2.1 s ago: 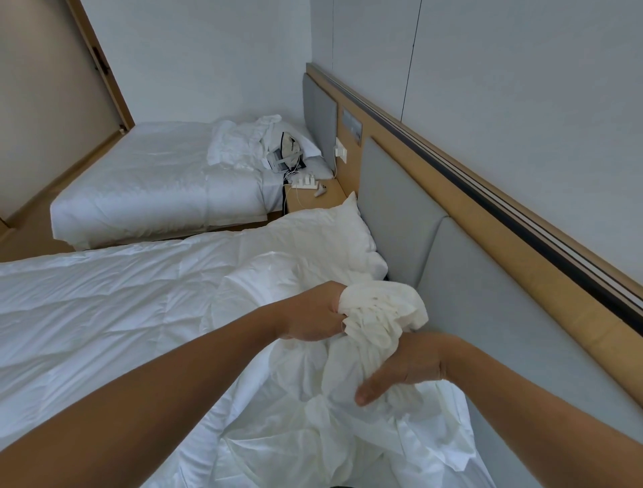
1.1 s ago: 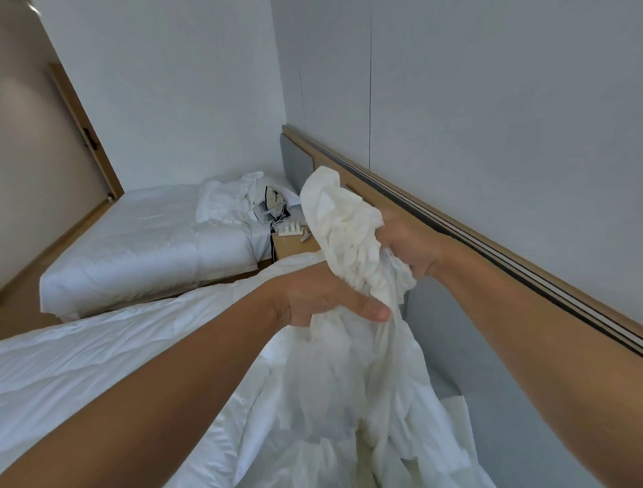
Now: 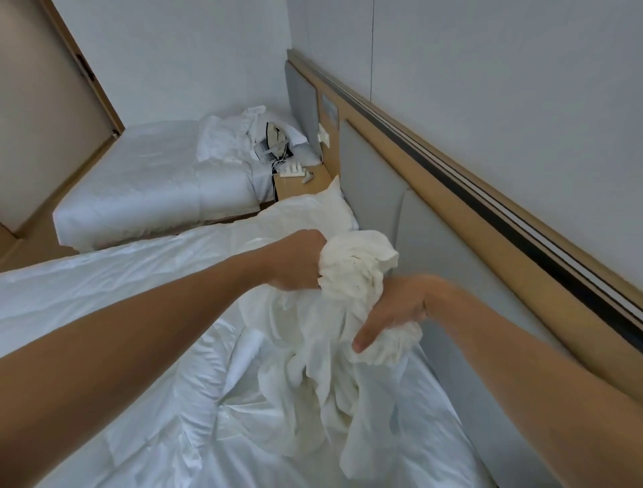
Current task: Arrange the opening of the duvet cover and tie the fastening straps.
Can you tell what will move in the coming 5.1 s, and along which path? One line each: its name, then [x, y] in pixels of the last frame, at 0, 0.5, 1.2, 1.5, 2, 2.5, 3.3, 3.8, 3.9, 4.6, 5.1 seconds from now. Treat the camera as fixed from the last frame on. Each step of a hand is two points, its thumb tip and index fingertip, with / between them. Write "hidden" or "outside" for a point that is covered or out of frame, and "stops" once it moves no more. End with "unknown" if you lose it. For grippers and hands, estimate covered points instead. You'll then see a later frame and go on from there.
white duvet cover: [337, 337] [322, 345] [293, 243] [320, 177] [341, 107] [362, 15] [232, 319] [204, 381] [204, 387] [295, 394] [340, 388]
left hand: [326, 281]/[308, 273] [294, 321]/[291, 314] [285, 168]/[305, 128] [318, 39]/outside outside outside [237, 274]/[241, 254] [203, 346]/[228, 320] [201, 370]/[232, 330] [284, 404]/[310, 374] [326, 351]/[339, 326]
right hand: [353, 351]/[342, 327] [340, 339]/[323, 304] [304, 124]/[289, 112] [343, 21]/[338, 5] outside outside [235, 304]/[224, 281] [213, 347]/[235, 325] [217, 350]/[241, 330] [316, 341]/[305, 334] [359, 402]/[333, 365]

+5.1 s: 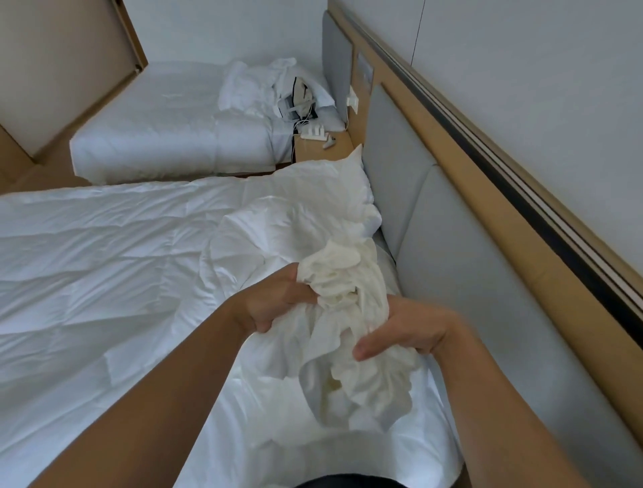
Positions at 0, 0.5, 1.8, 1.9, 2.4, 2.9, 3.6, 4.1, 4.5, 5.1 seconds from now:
white duvet cover: [337, 342] [364, 359] [416, 348] [407, 347] [388, 359] [383, 376] [395, 368] [396, 355] [396, 377] [386, 364]
left hand: [328, 305]/[344, 284] [352, 317]/[368, 300] [404, 340]/[423, 319] [398, 318]/[413, 299] [369, 308]/[385, 306] [370, 385]/[384, 365] [372, 345]/[395, 339] [365, 329]/[384, 325] [370, 398]/[369, 405] [357, 317]/[375, 308]
right hand: [354, 357]/[332, 321] [392, 402]/[362, 373] [440, 314]/[408, 294] [427, 334]/[393, 304] [413, 402]/[377, 367] [392, 367]/[369, 340] [402, 399]/[370, 373] [431, 386]/[384, 343] [425, 361]/[395, 332] [406, 406]/[373, 378]

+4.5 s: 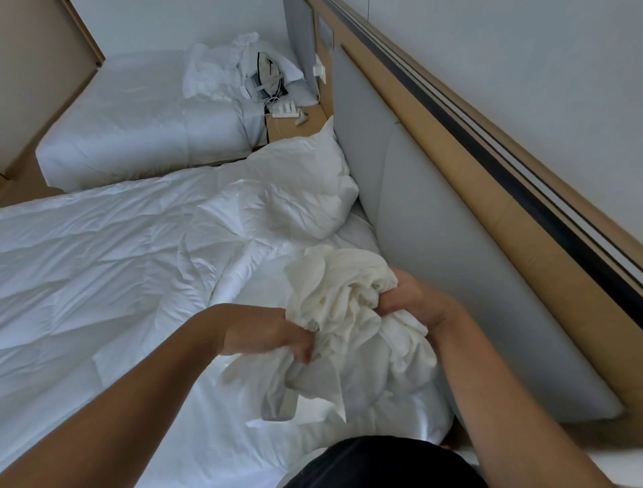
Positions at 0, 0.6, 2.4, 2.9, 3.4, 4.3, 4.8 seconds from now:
white duvet cover: [340, 337] [324, 325] [205, 304] [134, 304] [167, 293] [147, 287] [141, 291]
left hand: [310, 360]/[317, 368] [291, 282]/[312, 271] [196, 257]/[222, 253] [101, 313]/[149, 302] [129, 231]/[166, 219] [64, 286]/[148, 269] unknown
right hand: [367, 318]/[337, 293] [345, 364]/[314, 341] [201, 343]/[192, 316] unknown

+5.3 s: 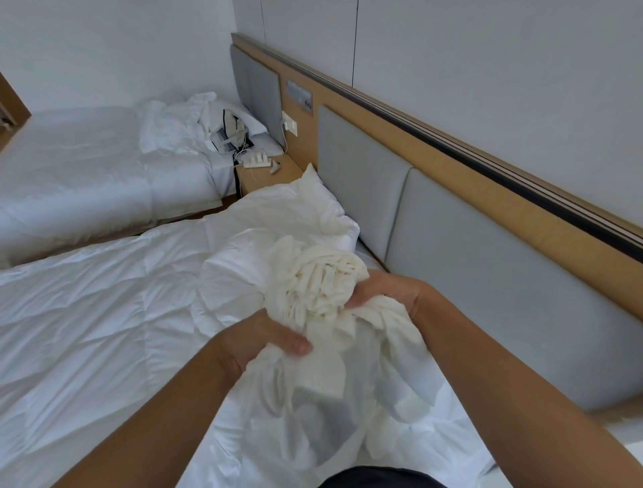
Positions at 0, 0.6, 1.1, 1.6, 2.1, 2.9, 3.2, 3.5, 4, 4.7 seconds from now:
white duvet cover: [337, 347] [310, 345] [303, 340] [293, 402] [310, 462] [345, 456] [350, 456] [351, 448] [341, 447] [295, 411]
left hand: [312, 376]/[336, 332] [292, 324]/[314, 298] [286, 316]/[282, 309] [255, 415]/[251, 412] [283, 418]/[283, 386] [297, 449]/[308, 441] [282, 406]/[302, 405] [307, 409]/[321, 400] [289, 406]/[299, 397] [219, 391]/[201, 411]
right hand: [340, 312]/[313, 296] [318, 342]/[284, 318] [307, 334]/[304, 315] [297, 333]/[297, 345] [290, 395]/[292, 408] [297, 396]/[304, 403] [305, 392]/[312, 400] [310, 398]/[316, 403] [300, 388]/[306, 394] [306, 393]/[303, 397]

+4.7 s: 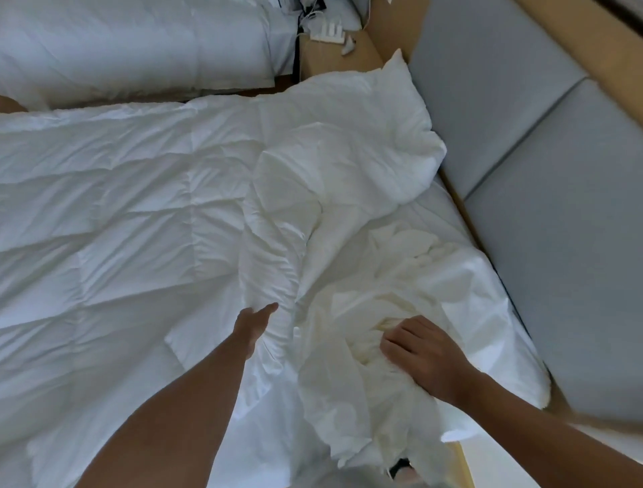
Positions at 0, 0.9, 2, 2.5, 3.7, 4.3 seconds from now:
white duvet cover: [377, 357] [426, 381] [427, 375] [439, 385] [446, 412] [444, 412]
white quilted duvet: [176, 236] [219, 237] [286, 211] [325, 207] [297, 210] [288, 209]
left hand: [277, 302]/[253, 314] [322, 353]/[342, 346] [333, 343]/[347, 340] [444, 265]/[405, 234] [440, 327]/[478, 301] [425, 311]/[476, 310]
right hand: [391, 342]/[387, 345] [466, 358]/[455, 364] [460, 351]/[454, 355] [470, 359]/[462, 362] [482, 369]/[482, 371] [471, 377]/[483, 366]

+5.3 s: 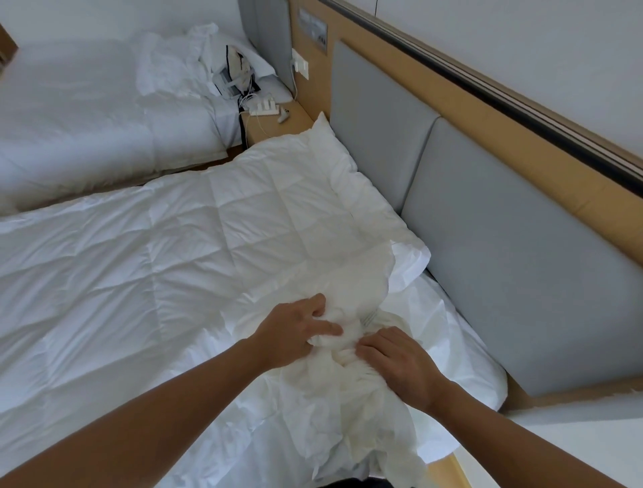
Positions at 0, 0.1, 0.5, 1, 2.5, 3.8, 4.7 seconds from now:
white duvet cover: [347, 402] [346, 403] [352, 416] [383, 444] [382, 405] [378, 384] [346, 355]
white quilted duvet: [181, 282] [177, 287] [166, 327] [164, 414] [157, 377] [162, 389] [162, 389]
left hand: [306, 343]/[339, 332] [307, 340]/[338, 332] [309, 358]/[312, 332] [362, 455]/[329, 398] [274, 341]/[276, 333] [345, 370]/[346, 370] [305, 348]/[303, 357]
right hand: [365, 358]/[361, 351] [363, 362]/[360, 350] [371, 371]/[362, 358] [377, 383]/[367, 371] [394, 405]/[360, 377] [360, 378]/[329, 362] [378, 344]/[361, 317]

